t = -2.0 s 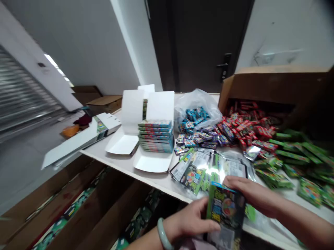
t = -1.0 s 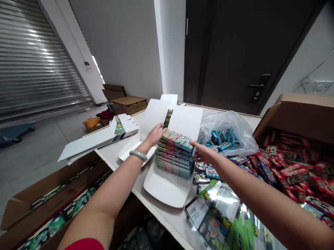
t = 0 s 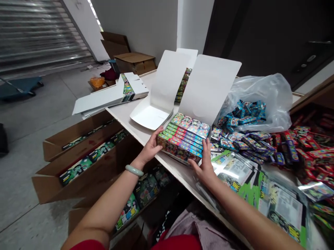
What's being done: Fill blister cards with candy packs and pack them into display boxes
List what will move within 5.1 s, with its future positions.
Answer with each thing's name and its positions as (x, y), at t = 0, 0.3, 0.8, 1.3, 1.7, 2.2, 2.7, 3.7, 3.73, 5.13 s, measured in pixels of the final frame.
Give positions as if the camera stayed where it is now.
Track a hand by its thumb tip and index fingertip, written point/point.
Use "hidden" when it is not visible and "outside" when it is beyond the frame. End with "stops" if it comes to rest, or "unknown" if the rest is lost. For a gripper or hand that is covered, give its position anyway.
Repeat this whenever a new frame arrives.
stack of filled blister cards: (182, 140) (183, 138) (185, 135) (187, 136) (188, 140) (182, 142) (182, 142) (182, 140) (183, 140) (184, 129)
white display box with lid: (195, 115) (196, 113) (198, 113) (195, 113) (197, 114) (194, 113) (194, 112) (194, 109) (194, 109) (253, 140)
left hand: (162, 146)/(162, 129) (162, 143)/(163, 133) (163, 136)/(163, 135) (165, 136)/(168, 128) (187, 136)/(189, 126) (183, 137)/(185, 130) (183, 137)/(184, 131) (182, 137)/(183, 131) (182, 137)/(183, 131) (221, 164)/(224, 160)
right hand: (191, 157)/(202, 139) (190, 156)/(195, 141) (193, 160)/(190, 150) (195, 161)/(192, 148) (196, 123)/(196, 120) (184, 126)/(191, 122) (181, 123)/(190, 123) (186, 125)/(187, 119) (187, 124)/(187, 118) outside

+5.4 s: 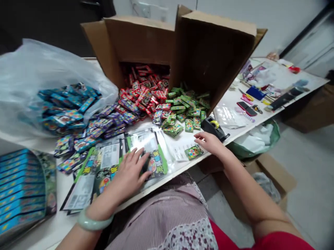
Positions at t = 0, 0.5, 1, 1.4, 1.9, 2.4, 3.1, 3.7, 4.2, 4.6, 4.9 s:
white sticker sheet: (185, 151) (186, 148) (180, 142) (173, 142) (168, 150) (167, 151) (165, 160) (164, 175) (162, 173) (161, 175) (165, 180)
left hand: (148, 169)/(148, 156) (182, 154)/(180, 144) (172, 136)/(170, 138) (160, 141)/(154, 135) (149, 154)/(147, 154) (152, 152)/(148, 151) (147, 157)/(150, 152) (148, 162)/(144, 164) (147, 163)/(144, 164) (156, 166)/(156, 166) (151, 164)/(151, 168)
right hand: (194, 140)/(192, 138) (194, 151)/(195, 140) (201, 139)/(199, 135) (188, 137)/(189, 127) (182, 146)/(185, 133) (182, 146)/(184, 133) (179, 152)/(177, 146) (176, 154)/(178, 158) (177, 155)/(181, 159) (170, 165)/(171, 162) (167, 163)/(170, 167)

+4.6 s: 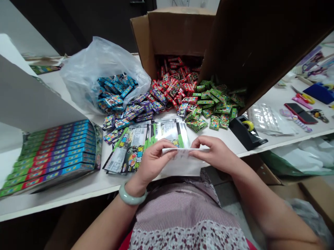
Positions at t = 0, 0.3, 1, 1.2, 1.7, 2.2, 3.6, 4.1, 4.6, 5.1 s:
white sticker sheet: (182, 161) (184, 166) (182, 168) (183, 165) (184, 158) (194, 145) (206, 150) stops
black and green blister card: (170, 133) (170, 133) (170, 133) (170, 133) (170, 133) hidden (171, 146) (167, 144) (153, 144) (143, 151)
left hand: (177, 152)/(177, 151) (173, 149)/(172, 152) (171, 146)/(169, 151) (170, 144)/(168, 151) (177, 142)/(173, 141) (187, 131)/(183, 127) (171, 157)/(169, 144) (158, 139)/(156, 131) (145, 151)/(146, 136) (131, 150)/(138, 144)
right hand: (191, 154)/(192, 152) (188, 151)/(191, 157) (191, 152)/(194, 156) (190, 152)/(192, 157) (198, 145)/(197, 138) (218, 149)/(216, 146) (171, 136)/(169, 127) (167, 120)/(170, 121) (153, 140)/(154, 138) (156, 150)/(162, 123)

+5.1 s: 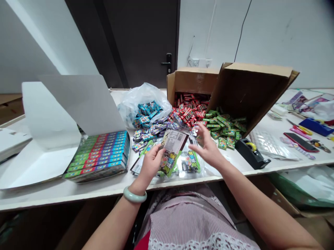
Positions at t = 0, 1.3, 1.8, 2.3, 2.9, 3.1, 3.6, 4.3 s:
black and green blister card: (171, 151) (165, 155) (170, 163) (175, 171) (178, 171) (180, 170) (178, 170) (176, 176)
left hand: (165, 148)/(168, 146) (159, 159)/(163, 156) (162, 149)/(162, 146) (165, 149)/(164, 149) (168, 156)/(168, 151) (169, 151)/(169, 152) (172, 155)/(170, 153) (169, 158)/(169, 158)
right hand: (186, 145)/(188, 130) (167, 172)/(177, 171) (174, 154)/(177, 150) (176, 168)/(178, 166) (185, 154)/(182, 151) (185, 149)/(186, 151) (182, 154)/(185, 153) (176, 157)/(179, 158)

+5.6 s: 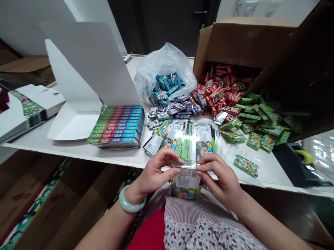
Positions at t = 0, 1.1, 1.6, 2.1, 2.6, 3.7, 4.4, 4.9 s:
black and green blister card: (186, 181) (193, 173) (193, 171) (193, 169) (195, 171) (189, 169) (189, 169) (169, 141)
left hand: (180, 171)/(179, 160) (185, 156)/(186, 155) unknown
right hand: (201, 172)/(199, 172) (200, 161)/(200, 161) (265, 153)/(261, 151) (270, 160)/(272, 162) (203, 150)/(205, 152) (194, 147)/(195, 149) (186, 151)/(188, 149) (240, 131)/(245, 127)

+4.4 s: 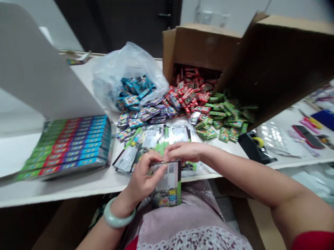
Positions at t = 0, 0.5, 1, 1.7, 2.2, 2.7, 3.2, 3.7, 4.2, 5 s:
black and green blister card: (167, 183) (144, 154) (155, 143) (148, 160) (153, 158) (154, 156) (155, 156) (154, 155) (147, 151) (151, 153)
green candy pack: (207, 133) (207, 133) (214, 132) (174, 155) (189, 140) (179, 151) (174, 151) hidden hidden hidden
red candy pack: hidden hidden hidden hidden (195, 118) (195, 118) (195, 118) (195, 118) (195, 114) (187, 140)
left hand: (164, 166)/(162, 161) (130, 139)/(123, 133) (143, 143)/(134, 137) (170, 153)/(166, 151) (162, 170)/(158, 142) (155, 169)/(154, 141) (156, 168)/(154, 143) (155, 165)/(153, 141) (148, 161)/(144, 139) (154, 163)/(151, 140)
right hand: (162, 162)/(165, 160) (212, 130)/(216, 126) (223, 131)/(221, 129) (177, 169)/(177, 141) (188, 153)/(187, 131) (182, 159)/(172, 142) (176, 153)/(172, 139) (173, 140)/(170, 131) (201, 111)/(199, 108) (194, 136)/(185, 135)

